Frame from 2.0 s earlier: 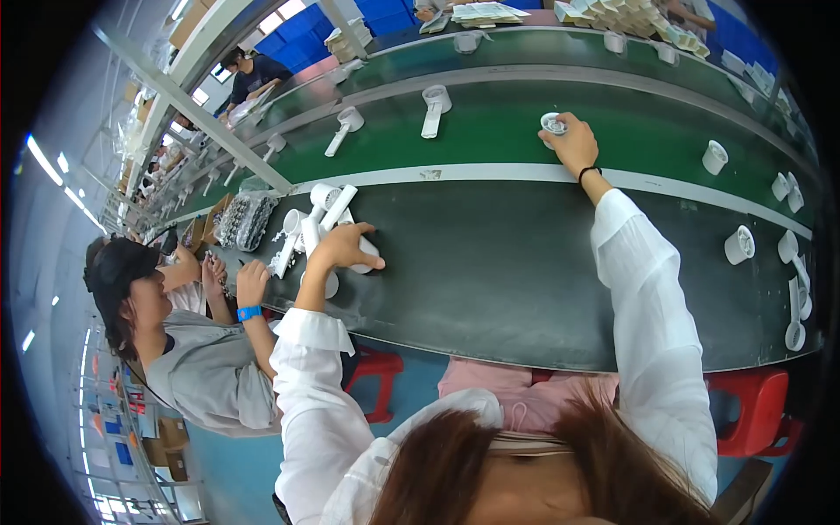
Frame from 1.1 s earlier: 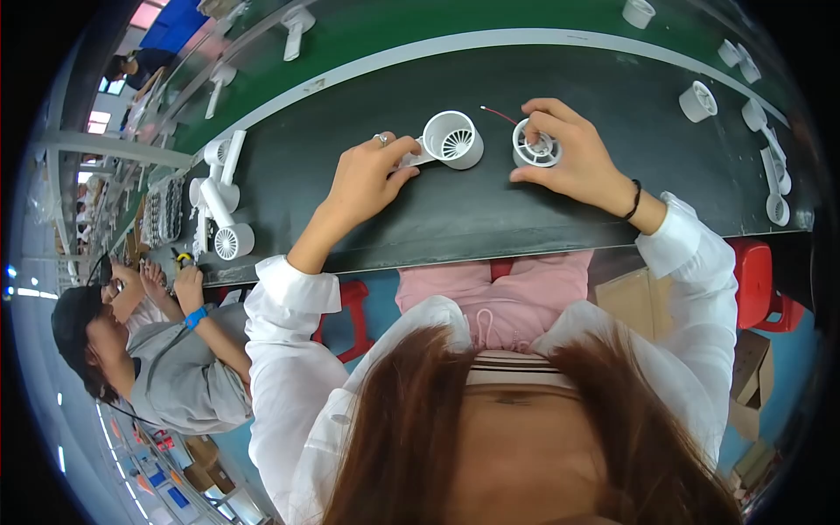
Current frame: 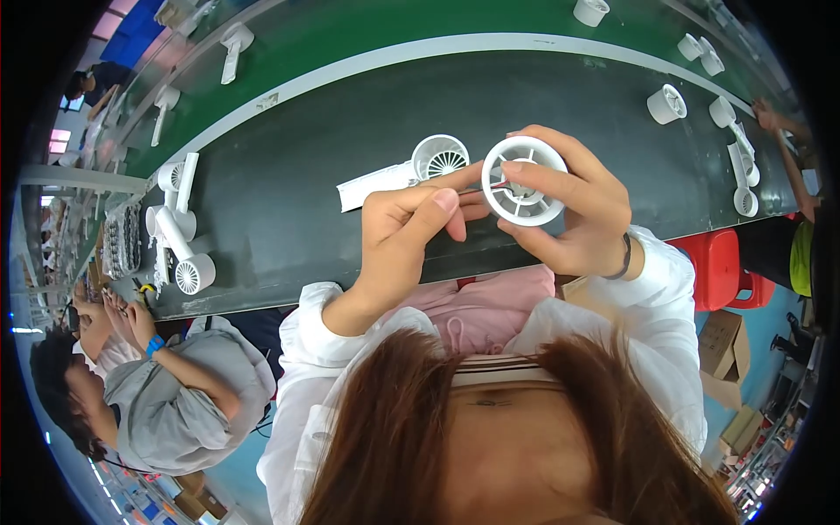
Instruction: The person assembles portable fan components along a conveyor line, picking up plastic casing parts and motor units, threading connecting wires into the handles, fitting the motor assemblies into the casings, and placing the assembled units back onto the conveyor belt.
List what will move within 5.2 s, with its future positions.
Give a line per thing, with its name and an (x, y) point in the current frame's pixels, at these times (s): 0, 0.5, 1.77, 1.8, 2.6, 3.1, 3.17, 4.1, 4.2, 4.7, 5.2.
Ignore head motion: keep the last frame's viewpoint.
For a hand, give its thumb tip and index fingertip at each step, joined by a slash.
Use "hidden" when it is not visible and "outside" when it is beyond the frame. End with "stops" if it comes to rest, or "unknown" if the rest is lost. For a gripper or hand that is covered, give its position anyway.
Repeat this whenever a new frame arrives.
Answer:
white fan casing with handle: (412, 172) (412, 172) (436, 173) (436, 175) (449, 183) (451, 184) (451, 182) (448, 173) (449, 175) (344, 120) (264, 37)
white round motor unit with wires: (524, 180) (554, 180) (504, 147) (501, 149) (481, 151) (479, 149) (485, 143) (481, 165) (483, 168) (361, 103) (270, 21)
left hand: (448, 192)/(470, 233) (455, 192)/(475, 236) (409, 197)/(406, 164) (411, 199)/(409, 165) (441, 187)/(437, 183) (439, 186)/(436, 182) (437, 186)/(435, 182) (397, 176)/(390, 176) (395, 180)/(387, 181) (316, 132)/(312, 136) (254, 37)/(220, 51)
right hand: (513, 216)/(507, 172) (527, 228)/(530, 191) (492, 180)/(472, 159) (490, 182)/(469, 162) (489, 189)/(478, 167) (479, 179)/(477, 161) (478, 178)/(477, 160) (481, 194)/(479, 183) (480, 193)/(479, 183) (463, 137)/(457, 123) (516, 87)/(515, 77)

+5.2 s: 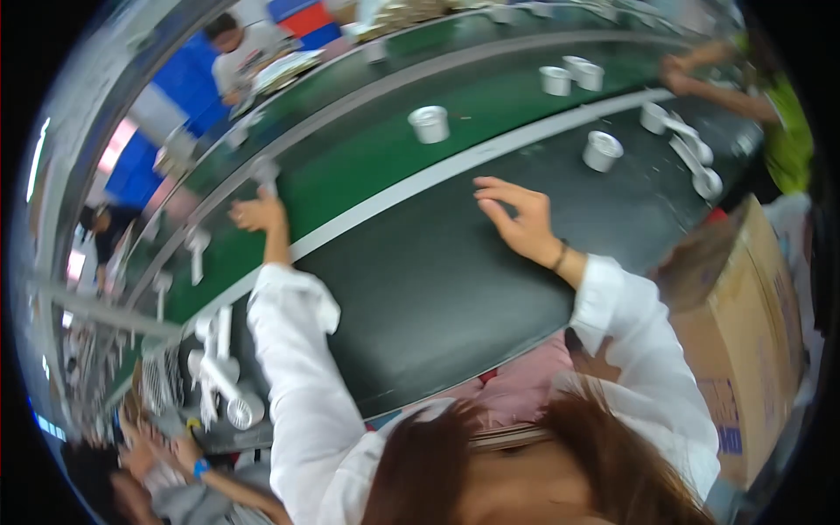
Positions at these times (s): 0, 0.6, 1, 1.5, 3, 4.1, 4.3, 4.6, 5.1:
white fan casing with handle: (264, 186) (219, 224) stops
white round motor unit with wires: (265, 171) (219, 214) stops
white fan casing with handle: (232, 394) (232, 394) (232, 394) (232, 394) (232, 394) (345, 318) (352, 326) (366, 319) (402, 280)
white round motor unit with wires: (429, 125) (429, 125) (429, 125) (429, 125) (379, 149) (441, 278) (440, 282) (454, 276) (519, 258)
left hand: (258, 191)/(230, 204) (403, 198)/(400, 176) (407, 199)/(404, 178) (407, 199)/(401, 178) (339, 313)/(320, 299) (296, 328)/(299, 313) (295, 345)/(292, 335) (332, 334)/(328, 328) (367, 287)/(369, 281)
right hand: (483, 204)/(480, 195) (498, 170)/(504, 148) (506, 170)/(514, 155) (510, 165)/(518, 156) (392, 156)/(385, 121) (489, 280)/(433, 241) (493, 267)/(438, 245) (498, 265)/(441, 274) (494, 290)/(483, 248)

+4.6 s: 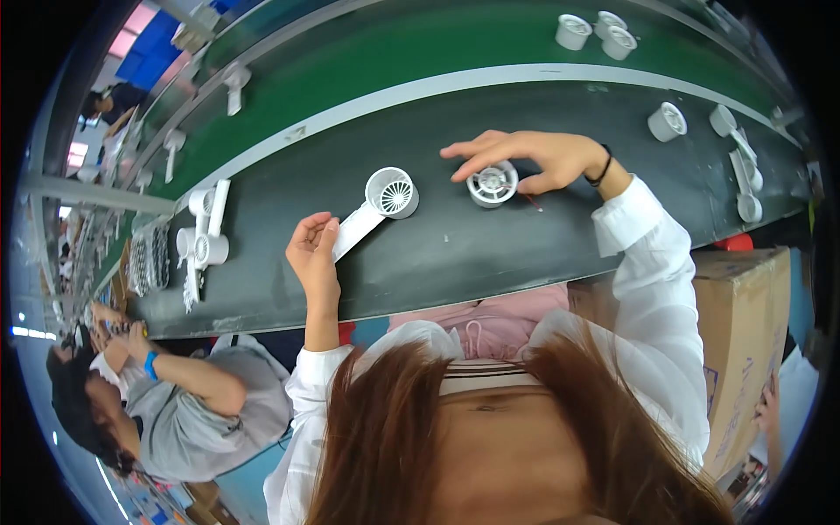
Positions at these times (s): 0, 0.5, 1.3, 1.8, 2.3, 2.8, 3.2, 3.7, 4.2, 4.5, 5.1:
white fan casing with handle: (373, 210) (421, 177) (437, 177) (437, 177) (437, 177) (437, 177) (437, 177) (437, 177) (445, 177) (448, 182) (448, 186)
white round motor unit with wires: (491, 182) (555, 187) (546, 222) (535, 221) (534, 224) (531, 218) (534, 206) (518, 195) (482, 155) (447, 171) (429, 164)
left hand: (333, 220)/(330, 213) (381, 176)/(384, 170) (490, 254)/(489, 220) (468, 217)/(480, 217) (462, 230)/(461, 249) unknown
right hand: (529, 188)/(467, 179) (516, 213)/(517, 166) (520, 245)/(524, 202) (519, 244)/(517, 176) (523, 246)/(520, 210) (527, 257)/(529, 219) (525, 240)/(528, 210) (501, 233)/(496, 210) (511, 184)/(499, 161) (494, 194)/(479, 175) (488, 180)/(477, 157)

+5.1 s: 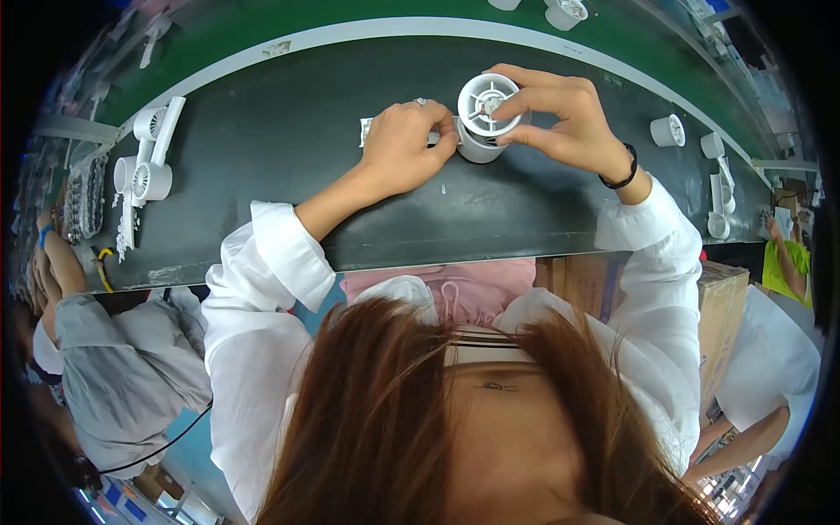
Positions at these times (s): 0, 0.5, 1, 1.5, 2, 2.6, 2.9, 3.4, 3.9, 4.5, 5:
white fan casing with handle: (454, 136) (454, 148) (457, 144) (460, 145) (398, 114) (249, 1) outside stops
white round motor unit with wires: (490, 108) (494, 121) (500, 138) (492, 145) (429, 101) outside outside stops
white round motor unit with wires: outside outside outside outside outside outside outside outside (602, 131) (520, 150) (515, 165)
white round motor unit with wires: (566, 13) (566, 13) (566, 13) (566, 13) (566, 13) (566, 13) (566, 13) outside (624, 121) (639, 139) (639, 139)
white round motor unit with wires: (578, 1) (578, 1) (578, 1) (578, 1) (578, 1) (578, 1) (578, 1) outside (646, 111) (656, 126) (656, 126)
left hand: (451, 139)/(447, 131) (452, 146)/(445, 143) (450, 147)/(441, 144) (426, 140)/(413, 134) (366, 127)/(357, 124) (239, 2)/(211, 12) outside (456, 5)/outside (591, 145)/(619, 114) (424, 129)/(433, 88) (187, 158)/(151, 132)
right hand: (509, 140)/(505, 113) (494, 150)/(498, 127) (494, 168)/(501, 143) (507, 157)/(493, 152) (486, 118)/(472, 104) (492, 122)/(486, 106) (503, 75)/(510, 55) (473, 15)/outside (611, 139)/(626, 100) (518, 177)/(513, 130) (511, 197)/(494, 165)

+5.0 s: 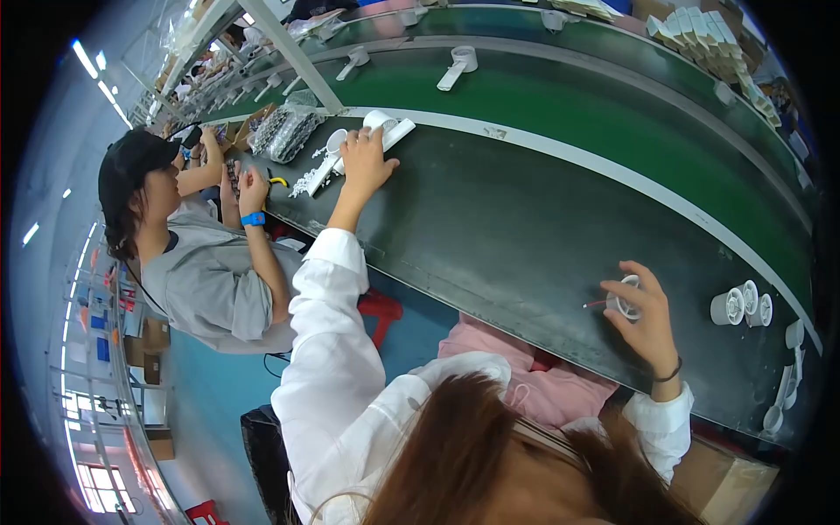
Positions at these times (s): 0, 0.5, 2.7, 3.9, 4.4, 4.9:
white fan casing with handle: (375, 148) (395, 128) (610, 254) (598, 257) (603, 269) (596, 268)
white round motor unit with wires: (626, 298) (630, 298) (656, 318) (643, 250) (623, 246) (623, 248)
left hand: (394, 167)/(379, 129) (402, 141)/(402, 125) (609, 290)/(623, 302) (572, 262)/(587, 239) (599, 275)/(599, 267) (594, 267)/(592, 265)
right hand: (614, 320)/(611, 288) (614, 318)/(612, 287) (619, 333)/(660, 303) (632, 274)/(643, 260) (620, 274)/(629, 253) (622, 281)/(626, 260)

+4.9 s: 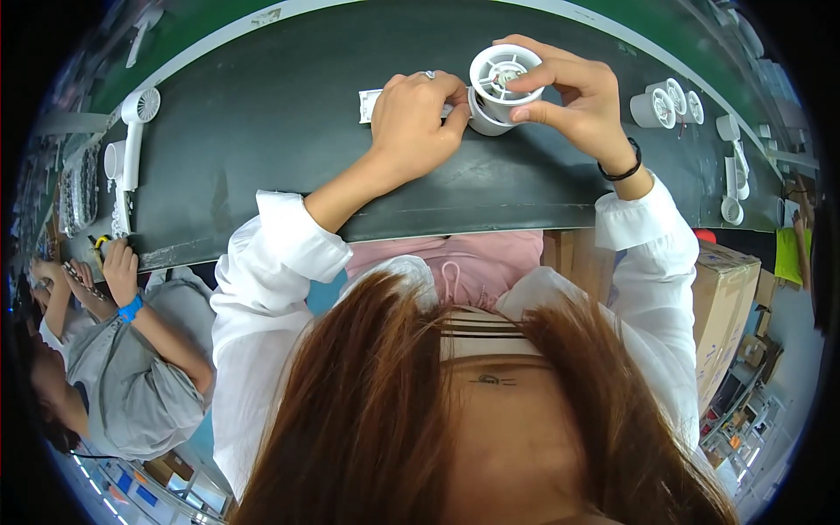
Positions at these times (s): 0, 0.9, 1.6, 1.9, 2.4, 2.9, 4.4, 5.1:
white fan casing with handle: (467, 109) (461, 108) (458, 108) (458, 110) (426, 94) outside outside outside
white round motor unit with wires: (505, 79) (502, 84) (492, 104) (491, 108) (512, 81) outside outside outside
bunch of white fan casings: (735, 167) (735, 167) (735, 167) (735, 167) (735, 167) (745, 177) (707, 146) (721, 178)
left hand: (463, 109)/(459, 107) (457, 107)/(452, 102) (437, 100)/(430, 99) (418, 109)/(408, 105) (370, 89)/(361, 94) outside (354, 31)/outside (360, 50)/(361, 17)
right hand: (513, 117)/(508, 89) (503, 120)/(510, 96) (510, 124)/(500, 110) (507, 126)/(496, 113) (496, 122)/(488, 106) (735, 127)/(755, 137) (711, 153)/(719, 155) (698, 145)/(698, 139)

